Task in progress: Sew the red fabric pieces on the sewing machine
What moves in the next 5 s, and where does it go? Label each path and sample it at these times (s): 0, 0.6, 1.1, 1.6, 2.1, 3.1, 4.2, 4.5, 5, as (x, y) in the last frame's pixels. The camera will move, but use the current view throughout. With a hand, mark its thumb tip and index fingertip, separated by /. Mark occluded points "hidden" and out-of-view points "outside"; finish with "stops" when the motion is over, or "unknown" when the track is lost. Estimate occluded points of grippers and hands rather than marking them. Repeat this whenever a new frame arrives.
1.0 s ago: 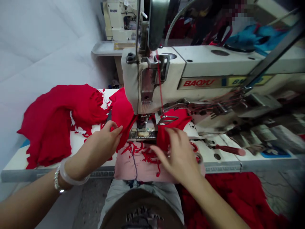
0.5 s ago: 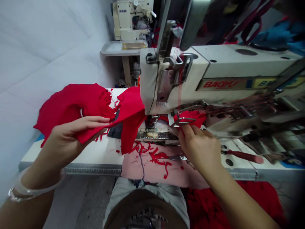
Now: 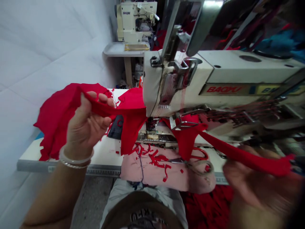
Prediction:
red fabric piece: (133, 114) (134, 115) (135, 114) (135, 113) (135, 112) (134, 106) stops
left hand: (94, 95)/(108, 91) (145, 142)/(149, 132) (146, 142)/(151, 132) (146, 141)/(151, 131) (145, 139)/(151, 132) (80, 115)/(83, 115) (146, 142)/(151, 134) stops
right hand: (250, 159)/(217, 137) (160, 140)/(157, 132) (157, 144)/(153, 133) (156, 138)/(153, 128) (156, 136)/(152, 130) (209, 145)/(217, 143) (156, 142)/(155, 130) (157, 142)/(155, 132) (157, 142)/(153, 133)

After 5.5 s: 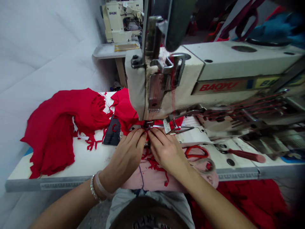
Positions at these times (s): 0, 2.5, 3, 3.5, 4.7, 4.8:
red fabric piece: (54, 121) hidden hidden (120, 115) (121, 128) (121, 133)

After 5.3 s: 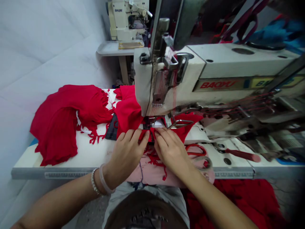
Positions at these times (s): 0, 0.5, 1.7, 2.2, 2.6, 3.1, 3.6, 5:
red fabric piece: (130, 114) (129, 115) (129, 112) (129, 112) (129, 111) (130, 113) (128, 107) (129, 110)
left hand: (141, 141)/(148, 131) (143, 141)/(148, 131) (140, 138)/(147, 131) (139, 134)/(148, 129) (138, 134)/(147, 128) (129, 131)/(119, 120) (80, 112)/(79, 113) (142, 140)/(148, 131)
right hand: (158, 140)/(155, 135) (154, 143)/(151, 133) (153, 136)/(149, 128) (154, 133)/(149, 128) (157, 135)/(150, 128) (177, 146)/(174, 142) (171, 141)/(169, 137) (154, 140)/(151, 130)

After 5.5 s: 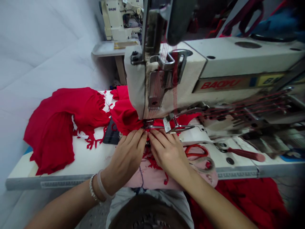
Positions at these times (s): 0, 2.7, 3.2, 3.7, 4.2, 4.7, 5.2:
red fabric piece: (54, 120) (123, 120) (128, 129) (115, 128) (124, 119) (124, 115) (126, 115)
left hand: (140, 145)/(146, 133) (117, 128)/(120, 124) unknown
right hand: (152, 143)/(148, 133) (192, 132)/(189, 142) (174, 145)/(171, 142) (234, 160)/(225, 155) (156, 147)/(151, 138) (153, 146)/(149, 136) (152, 142)/(147, 133)

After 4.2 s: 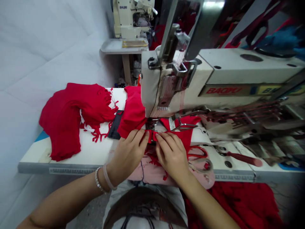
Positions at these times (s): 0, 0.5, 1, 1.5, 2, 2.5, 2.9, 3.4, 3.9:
red fabric piece: (134, 114) (134, 112) (134, 113) (134, 114) (134, 112) (134, 108) (132, 110) stops
left hand: (142, 142)/(148, 132) (144, 143)/(151, 132) (143, 141)/(150, 131) (143, 139)/(149, 130) (137, 133)/(123, 124) (86, 114)/(87, 112) (146, 136)/(149, 133) (147, 141)/(151, 132) (144, 140)/(150, 131)
right hand: (159, 144)/(155, 136) (156, 143)/(153, 133) (156, 139)/(151, 130) (156, 137)/(151, 131) (181, 134)/(189, 132) (179, 144)/(178, 140) (162, 144)/(159, 135) (156, 143)/(152, 134) (156, 139)/(151, 129)

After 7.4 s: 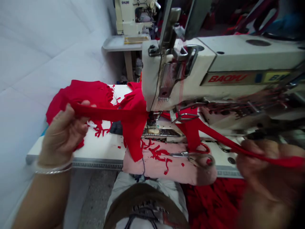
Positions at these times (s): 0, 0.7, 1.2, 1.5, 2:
red fabric piece: (134, 116) (134, 110) stops
left hand: (78, 103)/(96, 100) (146, 136)/(151, 127) (145, 137)/(152, 127) (145, 134)/(151, 125) (145, 133)/(152, 125)
right hand: (279, 162)/(228, 134) (158, 140)/(151, 130) (160, 139)/(152, 129) (158, 133)/(152, 125) (158, 129)/(153, 123)

